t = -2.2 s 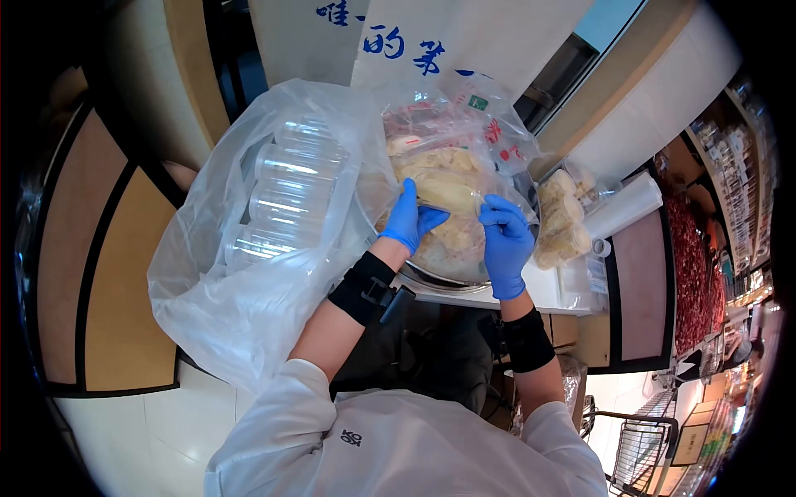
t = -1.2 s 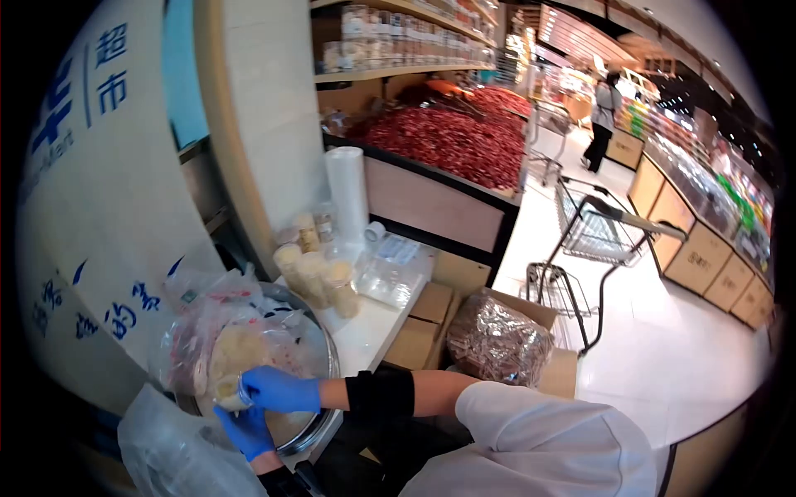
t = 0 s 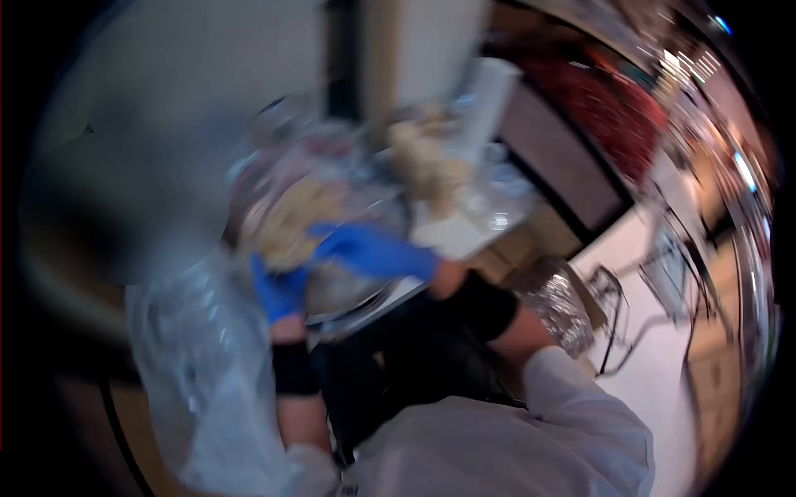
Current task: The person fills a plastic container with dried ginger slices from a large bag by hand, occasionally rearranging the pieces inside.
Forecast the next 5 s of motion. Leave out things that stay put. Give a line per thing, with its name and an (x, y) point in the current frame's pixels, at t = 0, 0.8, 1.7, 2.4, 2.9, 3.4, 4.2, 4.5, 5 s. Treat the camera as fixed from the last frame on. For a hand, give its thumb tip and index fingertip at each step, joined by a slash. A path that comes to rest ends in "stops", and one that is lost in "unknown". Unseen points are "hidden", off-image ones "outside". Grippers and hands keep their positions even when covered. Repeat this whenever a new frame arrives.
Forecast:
small dried ginger slice: hidden hidden (363, 215) (294, 255) hidden hidden hidden hidden hidden
left hand: (259, 253)/(276, 238) (248, 257)/(268, 234) (248, 257)/(269, 240) (253, 250)/(277, 235) (256, 249)/(281, 237) (252, 252)/(274, 236) (239, 263)/(257, 239) stops
right hand: (330, 253)/(314, 239) (324, 262)/(317, 244) (375, 213)/(373, 201) (298, 258)/(292, 242) (305, 258)/(293, 249) (308, 258)/(308, 258) (348, 227)/(349, 223) (350, 241)/(353, 240) (326, 240)/(319, 219)

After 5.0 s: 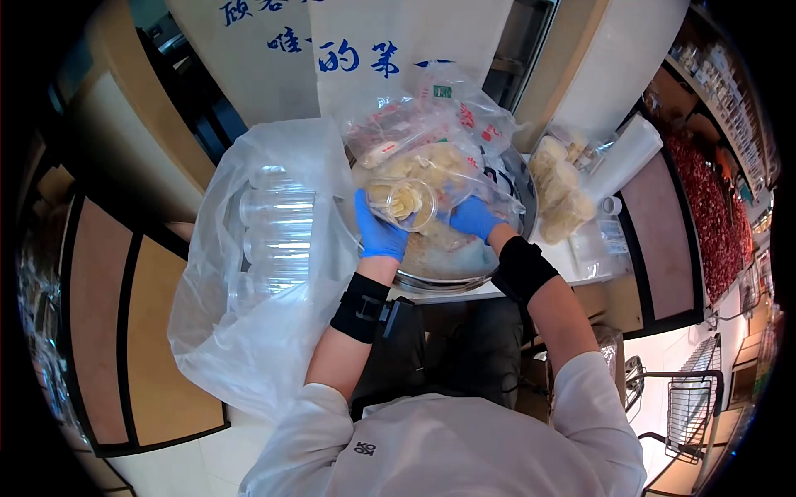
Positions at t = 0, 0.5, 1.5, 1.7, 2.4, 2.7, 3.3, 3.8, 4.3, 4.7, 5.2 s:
clear plastic jar: (403, 203) (403, 203) (403, 205) (401, 203) (405, 201) (409, 202) (416, 202) (417, 201) (420, 205) (417, 205) (411, 198)
broad dried ginger slices: hidden hidden hidden hidden (493, 193) (443, 195) (423, 200) (422, 200) (423, 204) hidden hidden
left hand: (360, 188)/(387, 176) (361, 187)/(387, 174) (361, 187)/(391, 174) (361, 187)/(388, 174) (362, 187)/(387, 177) (366, 185)/(389, 176) (377, 182)/(397, 184) (378, 182)/(400, 180) (381, 183)/(402, 183) (380, 183)/(398, 180) (371, 185)/(392, 183)
right hand: (440, 208)/(442, 185) (439, 200)/(438, 193) (438, 225)/(436, 209) (449, 214)/(449, 196) (496, 207)/(497, 187) (443, 209)/(444, 189) (435, 202)/(433, 187) (437, 204)/(432, 186) (442, 207)/(437, 197) (448, 217)/(430, 203) (469, 200)/(459, 186)

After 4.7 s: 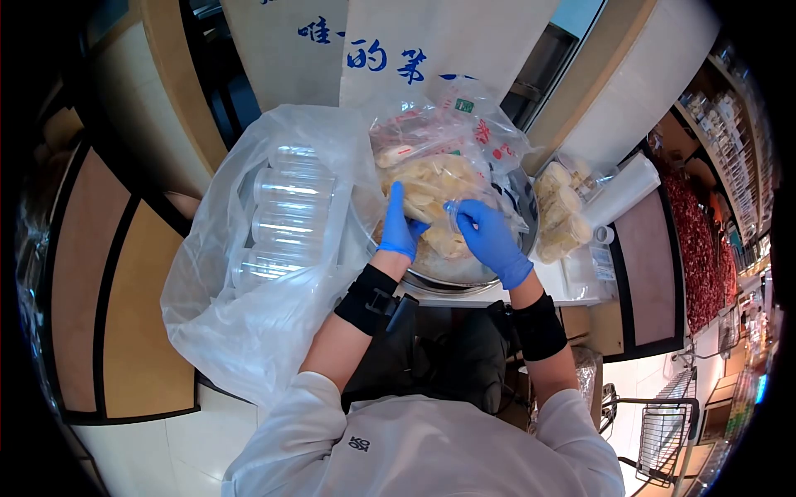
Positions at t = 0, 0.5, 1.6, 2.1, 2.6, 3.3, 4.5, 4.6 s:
clear plastic jar: (432, 207) (426, 201) (426, 198) (426, 200) (427, 200) (420, 188) (399, 180) (402, 181)
small dried ginger slice: hidden hidden hidden hidden (461, 239) (474, 155) hidden hidden
left hand: (401, 182)/(415, 182) (392, 182)/(410, 184) (387, 185)/(405, 185) (388, 183)/(406, 182) (388, 184)/(405, 184) (385, 185)/(405, 185) (414, 201)/(414, 191) (406, 195)/(412, 190)
right hand: (462, 222)/(447, 207) (484, 210)/(476, 195) (451, 261)/(447, 239) (437, 248)/(436, 236) (459, 246)/(454, 234) (473, 165)/(476, 150) (452, 252)/(456, 238) (450, 257)/(454, 245)

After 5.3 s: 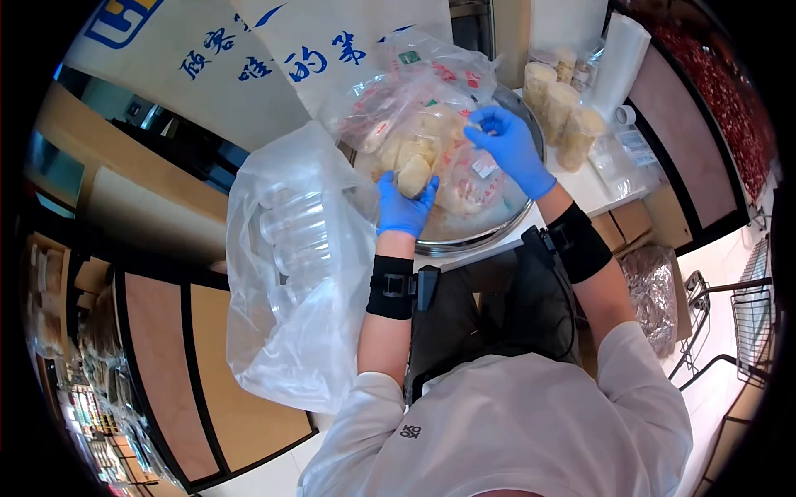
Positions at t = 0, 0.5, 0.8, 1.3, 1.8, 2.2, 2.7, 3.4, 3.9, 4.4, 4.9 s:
clear plastic jar: (419, 157) (430, 158) (427, 157) (368, 160) (373, 158) (372, 159) (371, 159) (385, 156) (391, 157) (409, 154) (399, 154)
left hand: (389, 168)/(415, 163) (404, 163)/(426, 162) (403, 162)/(428, 161) (366, 176)/(384, 158) (378, 169)/(387, 155) (379, 170)/(386, 156) (371, 174)/(382, 158) (367, 175)/(388, 162) (371, 175)/(391, 162) (377, 169)/(402, 160) (375, 172)/(399, 161)
right hand: (466, 135)/(469, 125) (469, 132)/(464, 118) (459, 127)/(448, 118) (473, 159)/(472, 159) (429, 181)/(425, 157) (420, 184)/(414, 170) (406, 175)/(406, 164) (465, 147)/(461, 141) (483, 146)/(474, 142) (426, 117)/(421, 110) (471, 156)/(474, 156)

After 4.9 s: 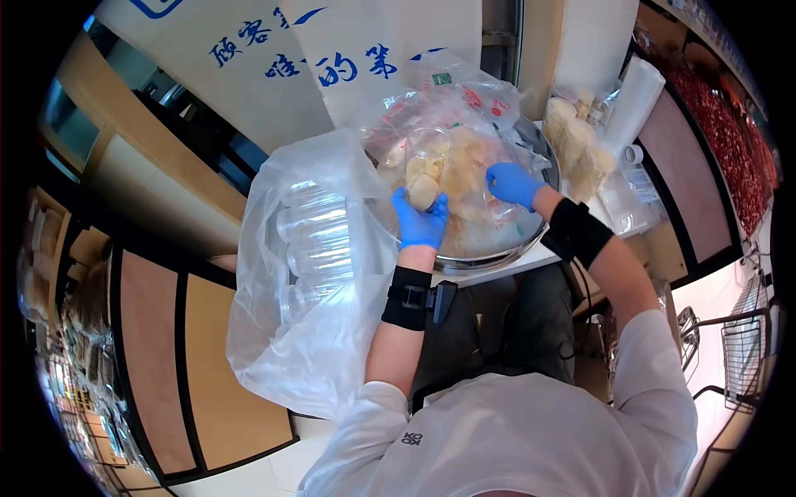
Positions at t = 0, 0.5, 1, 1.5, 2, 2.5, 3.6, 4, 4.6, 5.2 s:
clear plastic jar: (425, 170) (427, 172) (441, 169) (447, 172) (455, 176) (462, 180) (461, 196) (461, 187) stops
long dried ginger slice: hidden hidden (504, 130) (452, 165) (454, 171) (451, 181) (438, 203) (438, 195) hidden hidden
left hand: (401, 184)/(424, 177) (402, 185)/(424, 178) (404, 181)/(425, 175) (417, 176)/(439, 169) (417, 178)/(428, 167) (421, 178)/(426, 163) (408, 183)/(429, 164) (405, 176)/(423, 158) (413, 183)/(432, 171) (415, 183)/(434, 172)
right hand: (491, 180)/(493, 181) (495, 191)/(489, 180) (521, 115)/(517, 110) (471, 145)/(465, 143) (476, 161)/(458, 157) (475, 173)/(460, 161) (471, 151)/(448, 184) (472, 142)/(447, 174) (484, 138)/(459, 170) (479, 148)/(462, 180)

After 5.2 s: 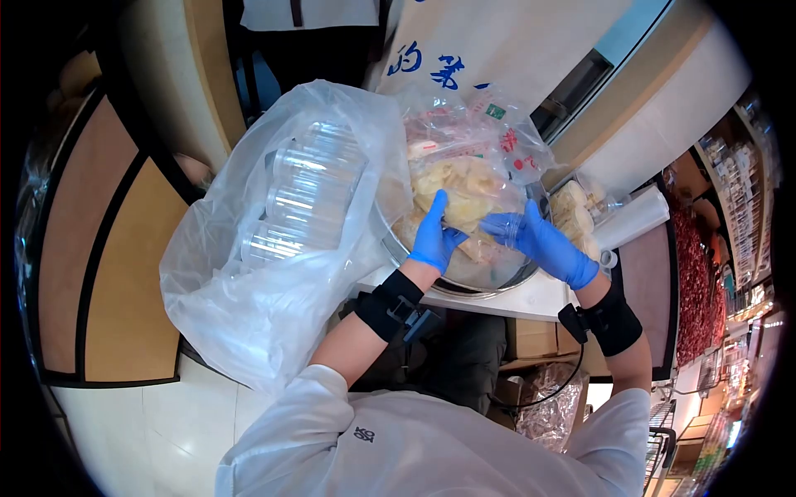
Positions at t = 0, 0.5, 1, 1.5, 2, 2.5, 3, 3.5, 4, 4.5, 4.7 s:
clear plastic jar: (481, 217) (480, 216) (478, 217) (490, 212) (484, 218) (429, 181) (431, 214) (440, 184) (446, 187) (467, 203) (467, 204)
pale yellow dried ginger slice: hidden hidden hidden hidden hidden hidden hidden hidden hidden (518, 190) (503, 195)
left hand: (443, 191)/(457, 190) (441, 189)/(456, 186) (440, 188)/(455, 182) (443, 180)/(458, 182) (447, 182)/(463, 187) (412, 171)/(439, 167) (420, 186)/(440, 185) (428, 180)/(449, 181) (429, 187)/(443, 183) (454, 203)/(459, 193) (464, 215)/(464, 196)
right hand: (529, 196)/(491, 212) (538, 178)/(493, 199) (517, 180)/(479, 204) (541, 176)/(505, 189) (531, 181)/(491, 204) (496, 231)/(493, 229) (455, 234)/(461, 212) (468, 234)/(473, 228) (494, 215)/(490, 209) (528, 194)/(525, 186) (510, 190)/(503, 185)

